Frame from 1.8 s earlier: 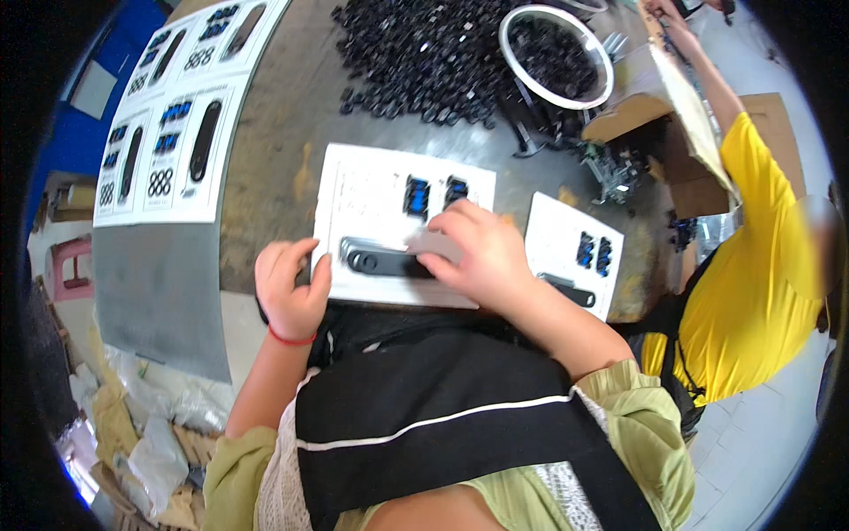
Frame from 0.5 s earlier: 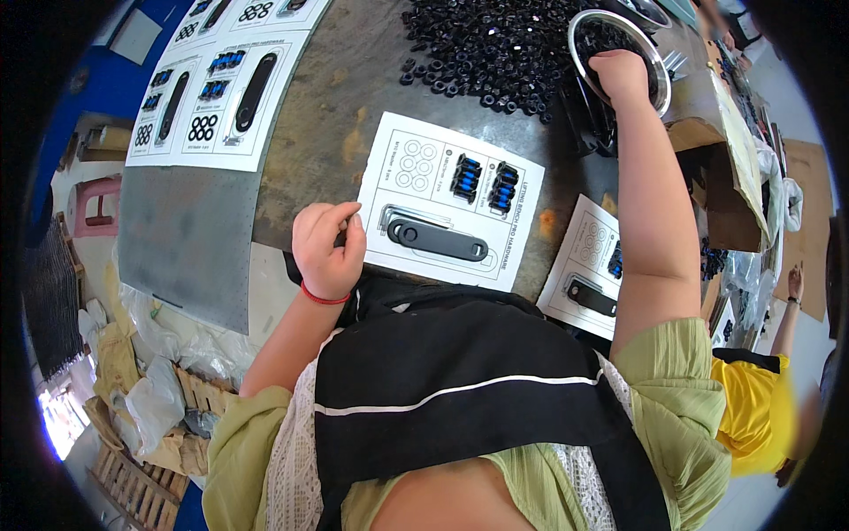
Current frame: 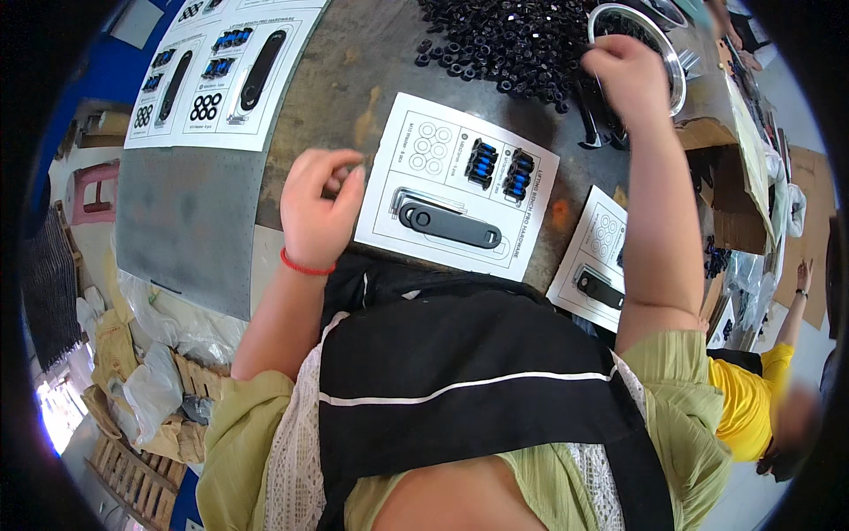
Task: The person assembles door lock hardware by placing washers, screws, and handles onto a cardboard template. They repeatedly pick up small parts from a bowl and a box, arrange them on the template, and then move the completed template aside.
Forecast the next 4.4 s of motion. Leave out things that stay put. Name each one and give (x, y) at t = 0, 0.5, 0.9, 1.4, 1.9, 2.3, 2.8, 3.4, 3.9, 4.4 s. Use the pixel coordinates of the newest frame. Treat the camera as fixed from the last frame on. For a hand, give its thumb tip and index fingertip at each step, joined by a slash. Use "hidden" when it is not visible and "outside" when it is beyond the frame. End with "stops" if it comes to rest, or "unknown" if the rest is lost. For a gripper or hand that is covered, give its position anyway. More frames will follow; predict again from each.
handful of black washers: (589, 56) (438, 129) (433, 138) stops
left hand: (362, 175)/(362, 157) (416, 138)/(407, 128) (416, 133)/(411, 126) (424, 136)/(428, 130) (418, 138)/(423, 128) (403, 114)/(408, 100) (406, 109)/(406, 95) (417, 171)/(408, 163) (411, 176)/(401, 157) (401, 163)/(396, 152)
right hand: (585, 65)/(587, 58) (469, 118)/(472, 116) (454, 149)/(457, 140) (449, 146)/(458, 142) (451, 143)/(462, 140) (609, 53)/(608, 44) (622, 56)/(626, 50) (443, 179)/(454, 172) (457, 171)/(469, 162) (606, 64)/(608, 58)

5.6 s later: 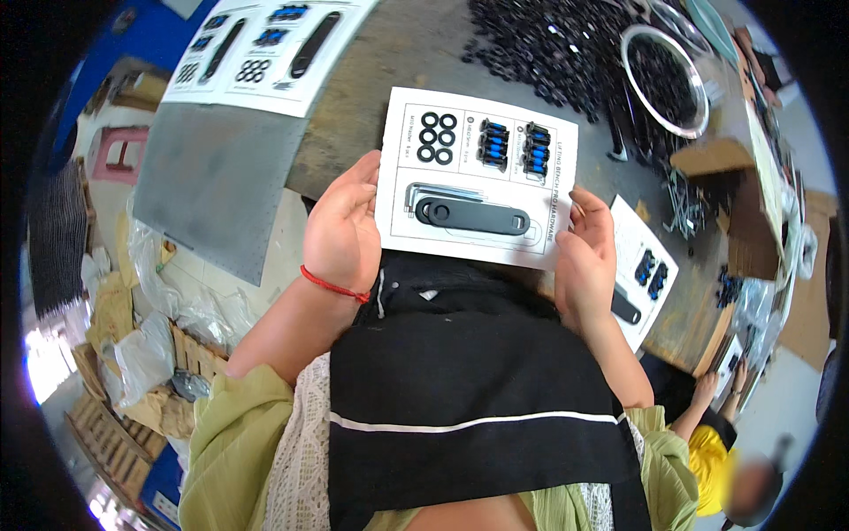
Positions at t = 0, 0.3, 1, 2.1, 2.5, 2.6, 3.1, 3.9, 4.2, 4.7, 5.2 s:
white hardware template card: (478, 177) (374, 136) (183, 177) (177, 158) (175, 150) (170, 155) stops
white hardware template card: (637, 276) (637, 276) hidden hidden hidden hidden (625, 281) (558, 222) (516, 192) stops
flat black metal handles: (472, 216) (381, 179) (193, 187) (185, 164) (183, 158) stops
handful of black washers: (436, 133) (304, 117) (154, 198) (149, 182) stops
left hand: (368, 185)/(390, 155) (248, 208)/(272, 153) (162, 251)/(164, 231) (165, 224)/(159, 215) (163, 212)/(152, 211) (159, 205)/(143, 203) (524, 281)/(572, 224) (486, 230)/(474, 159) (427, 195)/(413, 137) (405, 157)/(390, 106) (396, 136)/(380, 87)
right hand: (559, 237)/(572, 189) (478, 158)/(470, 98) (215, 141)/(204, 119) (231, 180)/(218, 136) (222, 182)/(214, 135) (218, 179)/(210, 135) (648, 277)/(668, 272) (597, 270)/(611, 251) (566, 246)/(584, 222) (648, 107)/(642, 94) (648, 110)/(639, 95)

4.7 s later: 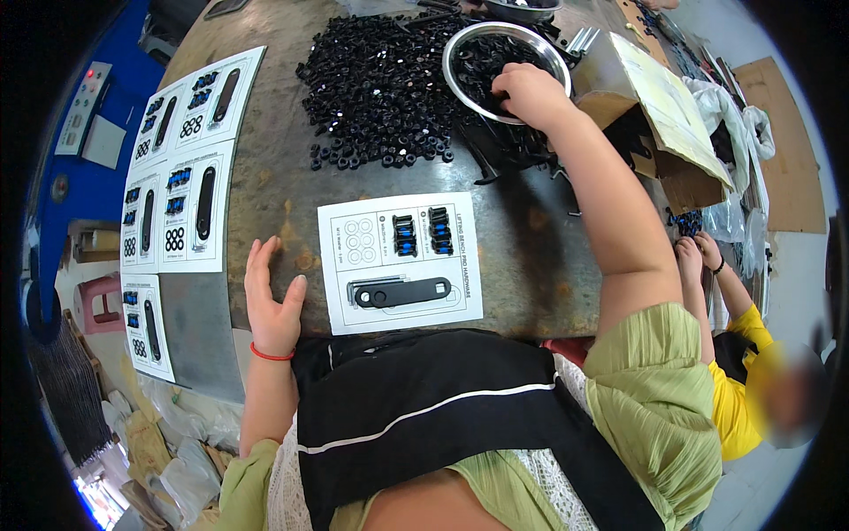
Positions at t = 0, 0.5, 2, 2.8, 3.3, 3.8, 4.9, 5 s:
handful of black washers: hidden (496, 98) (365, 226) (363, 233) stops
left hand: (300, 279)/(273, 242) (287, 265)/(259, 230) (358, 240)/(360, 219) (357, 236)/(356, 229) (397, 145)/(392, 130) (469, 71)/(466, 69) (358, 260)/(348, 251) (358, 262)/(347, 253)
right hand: (509, 103)/(498, 93) (510, 106)/(495, 96) (385, 231)/(382, 223) (376, 235)/(381, 229) (489, 100)/(497, 95) (487, 101)/(489, 94) (491, 102)/(493, 96) (440, 164)/(439, 160)

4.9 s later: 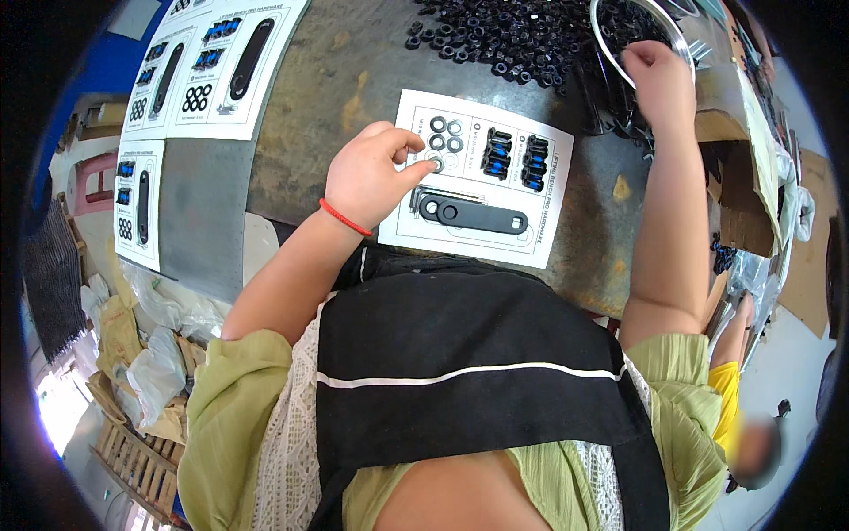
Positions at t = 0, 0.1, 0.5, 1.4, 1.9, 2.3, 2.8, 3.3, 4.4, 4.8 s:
white hardware template card: (475, 179) (475, 179) (475, 179) (477, 178) (456, 183) (275, 186) (206, 245) (203, 231) (198, 224) (196, 223)
handful of black washers: (446, 134) (446, 134) (440, 143) (439, 145) (408, 156) (211, 209) (178, 275) (174, 267) (180, 254) (177, 256)
left hand: (424, 165)/(414, 152) (423, 167)/(412, 154) (426, 161)/(426, 146) (428, 227)/(396, 159) (336, 213)/(370, 164) (209, 288)/(212, 245) (203, 321)/(200, 288) (224, 304)/(219, 294) (230, 282)/(242, 278) (213, 310)/(217, 308)
right hand: (613, 57)/(614, 53) (553, 93)/(550, 88) (459, 160)/(463, 155) (542, 242)/(564, 197) (537, 232)/(556, 176) (386, 161)/(366, 106) (254, 200)/(223, 166) (276, 209)/(242, 171) (286, 211)/(255, 168) (277, 216)/(250, 166)

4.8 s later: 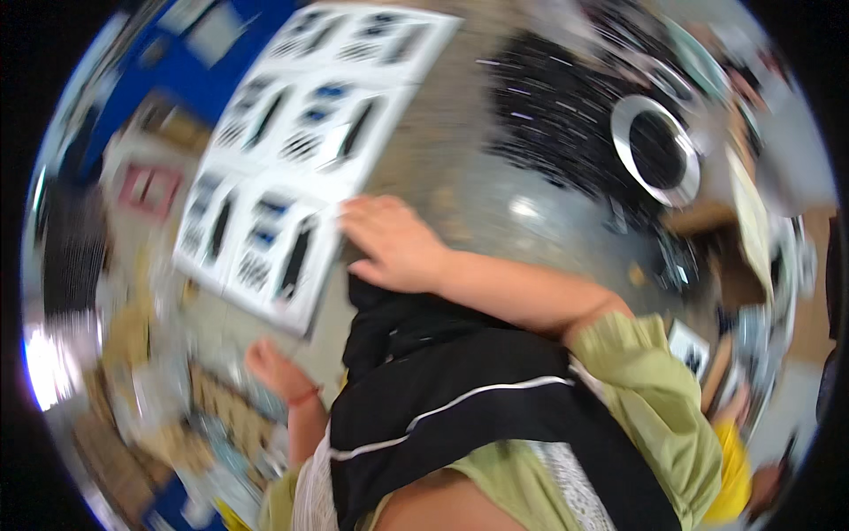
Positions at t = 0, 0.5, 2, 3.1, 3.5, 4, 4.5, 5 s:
white hardware template card: (688, 352) (688, 352) (547, 283) (535, 278) stops
flat black metal handles: hidden hidden hidden (720, 264) (592, 273) (530, 278) (556, 300) (533, 308)
left hand: (263, 341)/(265, 341) (565, 319)/(590, 293) (467, 307)/(478, 271) (472, 238)/(473, 218) (594, 285)/(589, 261) (555, 283)/(556, 254) (512, 291)/(508, 234) (461, 270)/(463, 241)
right hand: (359, 268)/(345, 220) (680, 323)/(696, 316) (582, 322)/(600, 299) (713, 256)/(714, 255) (610, 275)/(609, 271) (529, 321)/(549, 288) (567, 326)/(574, 300) (567, 318)/(572, 293)

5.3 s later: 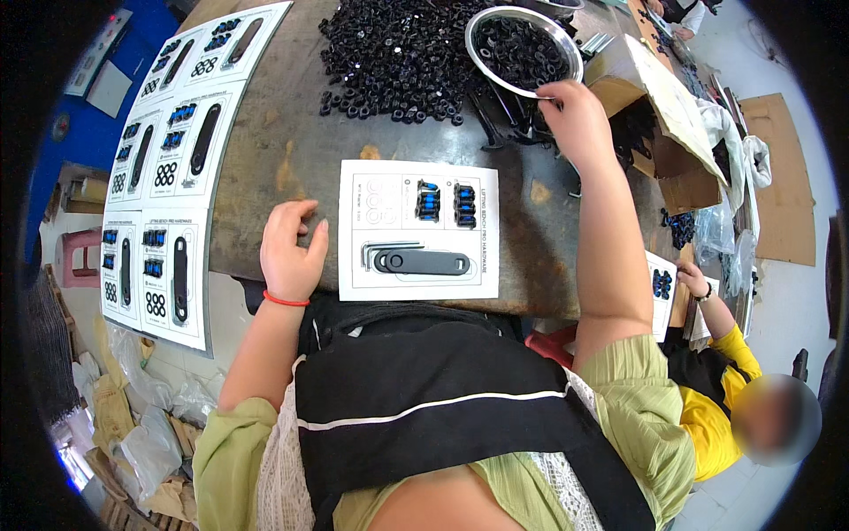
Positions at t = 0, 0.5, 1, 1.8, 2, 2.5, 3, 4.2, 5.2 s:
handful of black washers: hidden (516, 70) (382, 191) (382, 193) (385, 198) (385, 200) stops
left hand: (320, 227)/(313, 207) (318, 228)/(314, 213) (375, 192)/(372, 184) (370, 192)/(361, 189) (375, 196)/(368, 191) (377, 199)/(372, 188) (372, 198)/(370, 190) (369, 226)/(361, 216) (326, 204)/(320, 204)
right hand: (540, 105)/(538, 95) (515, 79)/(514, 74) (395, 187)/(390, 181) (395, 189)/(402, 187) (397, 195)/(403, 188) (403, 203)/(401, 185) (399, 201)/(402, 194) (398, 225)/(408, 219) (499, 177)/(501, 183)

